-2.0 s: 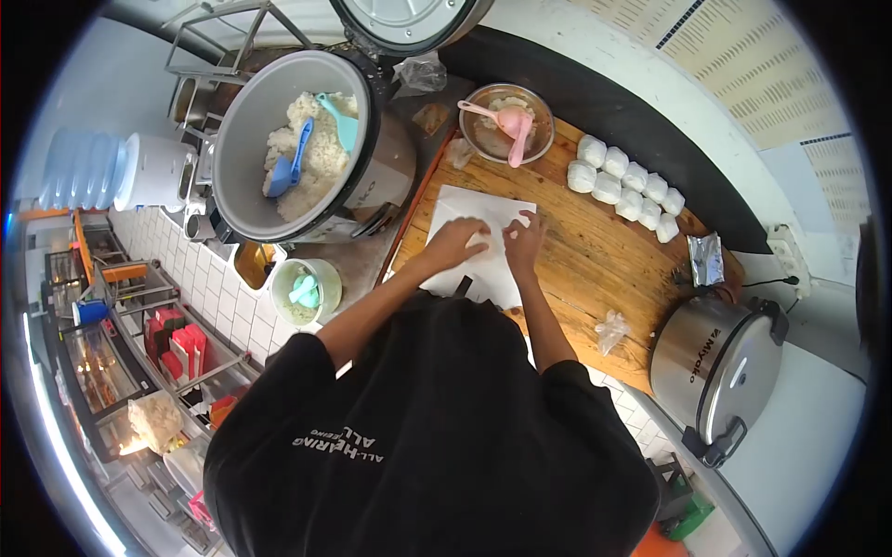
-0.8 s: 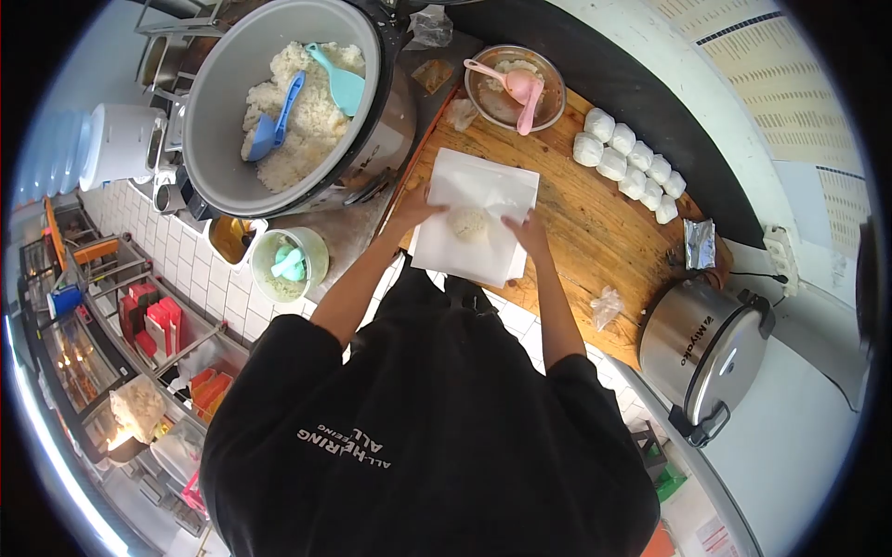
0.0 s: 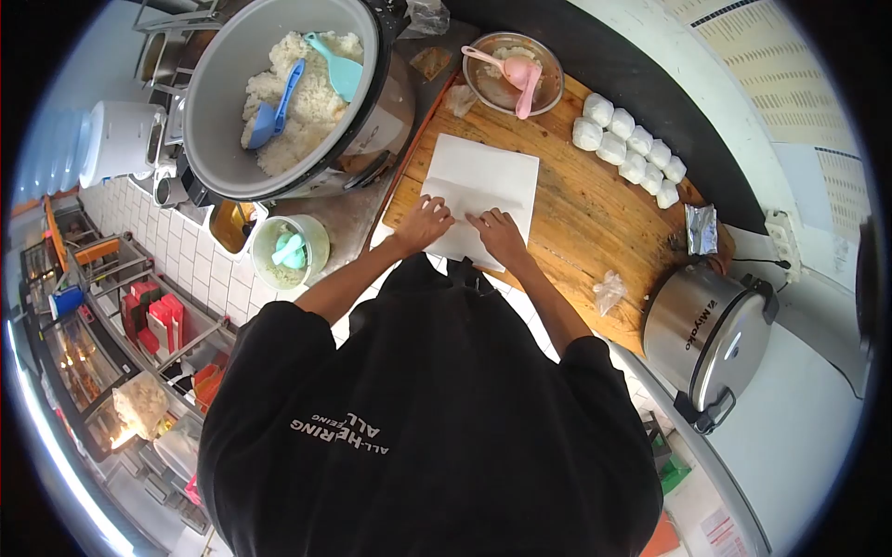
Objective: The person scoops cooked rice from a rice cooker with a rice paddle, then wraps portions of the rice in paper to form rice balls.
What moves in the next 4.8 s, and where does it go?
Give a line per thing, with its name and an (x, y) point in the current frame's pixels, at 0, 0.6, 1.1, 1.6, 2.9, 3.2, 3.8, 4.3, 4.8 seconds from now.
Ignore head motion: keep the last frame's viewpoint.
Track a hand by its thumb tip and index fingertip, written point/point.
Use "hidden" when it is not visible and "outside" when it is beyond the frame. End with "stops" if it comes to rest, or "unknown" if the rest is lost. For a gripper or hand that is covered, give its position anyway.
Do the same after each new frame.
white paper rice wrap: (470, 226) (470, 224) (472, 213) (471, 208) (471, 209) (454, 230) (484, 176) (526, 182) (586, 177)
left hand: (447, 228)/(449, 224) (456, 222)/(456, 218) (462, 197)/(461, 190) (450, 209)/(450, 199) (458, 203)/(460, 195) (441, 220)/(444, 206) (497, 202)/(477, 147) (550, 199)/(536, 185) (518, 189)/(517, 205)
right hand: (484, 230)/(471, 217) (474, 231)/(477, 219) (475, 213)/(488, 208) (489, 213)/(496, 204) (486, 211)/(486, 199) (470, 231)/(468, 209) (492, 134)/(476, 123) (560, 193)/(550, 179) (587, 170)/(594, 181)

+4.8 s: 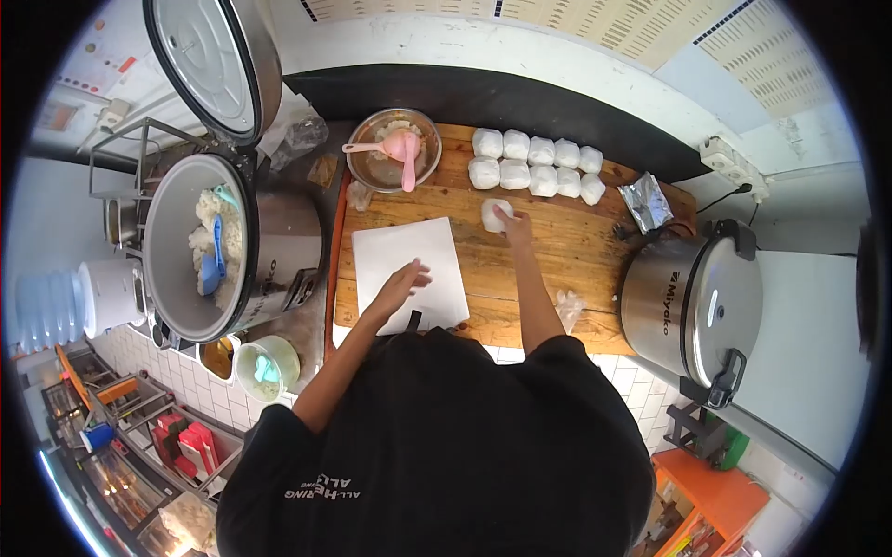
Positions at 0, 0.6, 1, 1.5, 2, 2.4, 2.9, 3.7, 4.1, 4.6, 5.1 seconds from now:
blue rice scoop: (212, 265) (212, 265) (213, 273) (178, 288) (393, 284) (387, 290) (392, 278) (188, 247) (229, 273) (208, 294) (215, 294)
left hand: (416, 261)/(429, 273) (342, 316)/(344, 314) (323, 321)/(326, 315) (341, 314)/(339, 307) (384, 321)/(363, 280) (384, 322)/(369, 275) (386, 324)/(372, 276) (228, 366)/(226, 357) (145, 318)/(152, 306) (154, 310)/(158, 303) (153, 310)/(157, 303)
right hand: (493, 207)/(510, 213) (257, 203)/(261, 199) (224, 244)/(225, 231) (204, 280)/(210, 268) (419, 290)/(404, 270) (424, 299)/(393, 288) (429, 291)/(397, 278) (221, 235)/(211, 219) (244, 258)/(248, 255) (219, 285)/(218, 277) (219, 282)/(227, 276)

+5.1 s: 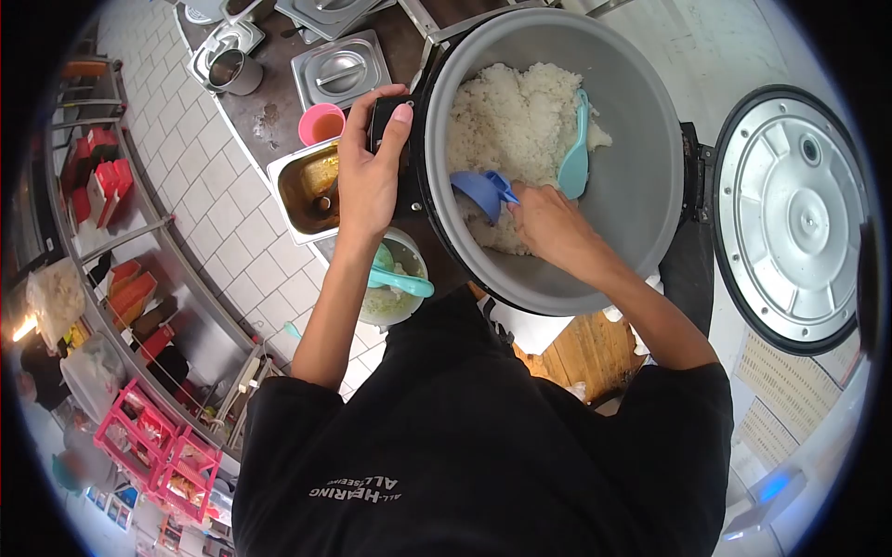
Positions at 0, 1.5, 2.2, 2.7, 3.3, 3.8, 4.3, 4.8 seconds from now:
blue rice scoop: (484, 192) (544, 221) stops
white paper rice wrap: (532, 327) (532, 327) (560, 312) (560, 312) (560, 310) (555, 308) (534, 303) (543, 315)
left hand: (408, 108)/(404, 92) (533, 388)/(532, 362) (585, 347)/(585, 334) (572, 284)/(583, 276) (578, 299)/(584, 296) (548, 269)/(557, 253) (492, 310)/(480, 293) (531, 259)/(539, 249)
right hand: (520, 202)/(523, 200) (581, 293)/(588, 288) (575, 294)/(575, 293) (567, 298)/(571, 292) (559, 302)/(564, 296) (580, 298)/(576, 295) (522, 342)/(525, 339) (572, 303)/(579, 292)

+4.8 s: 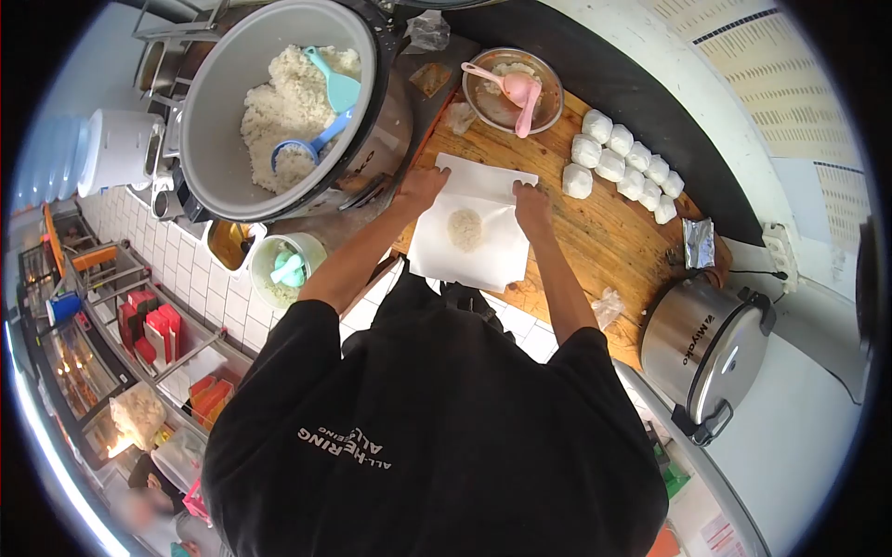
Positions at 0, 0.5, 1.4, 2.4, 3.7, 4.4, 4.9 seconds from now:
white paper rice wrap: (467, 230) (468, 245) (469, 237) (465, 233) (480, 201) (574, 221) (603, 194)
left hand: (435, 189)/(440, 176) (438, 250)/(443, 243) (455, 225)/(454, 221) (441, 245)/(441, 238) (497, 213)/(482, 188) (569, 186)/(570, 200) (442, 206)/(451, 219)
right hand: (516, 203)/(515, 189) (478, 251)/(466, 238) (480, 232)/(488, 228) (490, 245)/(490, 237) (499, 214)/(499, 205) (575, 219)/(580, 206) (607, 189)/(619, 202)

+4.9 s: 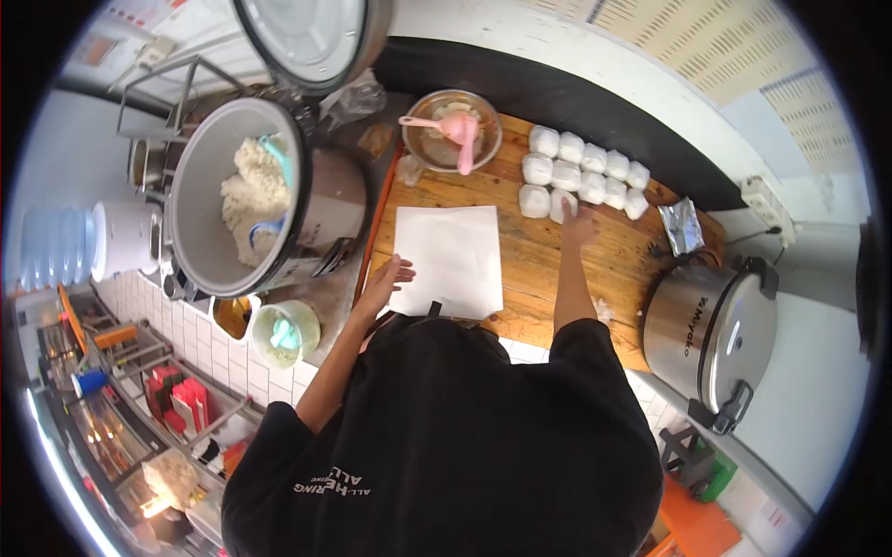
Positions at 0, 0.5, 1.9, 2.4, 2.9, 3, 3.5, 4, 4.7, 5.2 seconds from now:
blue rice scoop: (266, 230) (264, 235) (441, 260) (465, 243) (257, 160) (256, 154) (285, 243) (289, 251) (289, 237) (301, 245)
left hand: (397, 257)/(413, 267) (368, 294)/(370, 289) (427, 302)/(408, 253) (418, 307)/(399, 264) (175, 280)/(183, 275) (182, 269)/(186, 266) (178, 265)/(176, 265) stops
right hand: (565, 200)/(582, 209) (273, 217)/(279, 203) (467, 287)/(447, 262) (472, 273)/(478, 245) (255, 166)/(266, 161) (249, 158)/(258, 154) (257, 234)/(266, 229) (258, 240)/(263, 233) (258, 233)/(264, 229) (251, 240)/(262, 234)

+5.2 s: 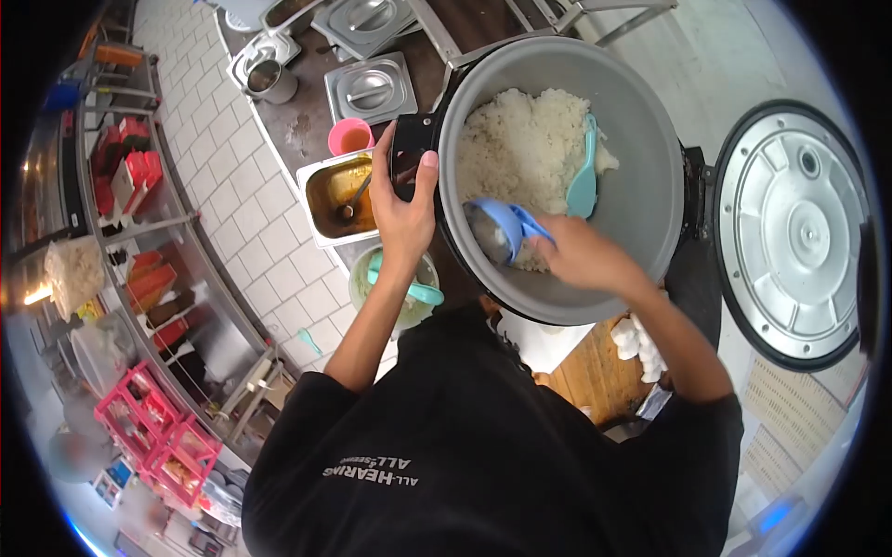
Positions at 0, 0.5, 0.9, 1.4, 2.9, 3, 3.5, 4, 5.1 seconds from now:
blue rice scoop: (502, 227) (508, 203) stops
white paper rice wrap: (545, 340) (545, 340) (545, 340) (558, 327) (545, 331) (541, 336) (530, 334) (541, 328) (541, 329)
left hand: (434, 154)/(396, 125) (427, 163)/(394, 135) (557, 414)/(566, 372) (583, 327)/(598, 318) (553, 316)/(555, 313) (538, 329)/(540, 326) (504, 353)/(509, 347) (542, 321)/(542, 315) (523, 332)/(527, 325)
right hand: (537, 234)/(539, 231) (606, 225)/(616, 228) (582, 316)/(593, 313) (574, 327)/(584, 329) (566, 334)/(566, 325) (554, 348)/(551, 337) (544, 356)/(548, 349) (553, 338)/(557, 333) (553, 351)/(556, 343)

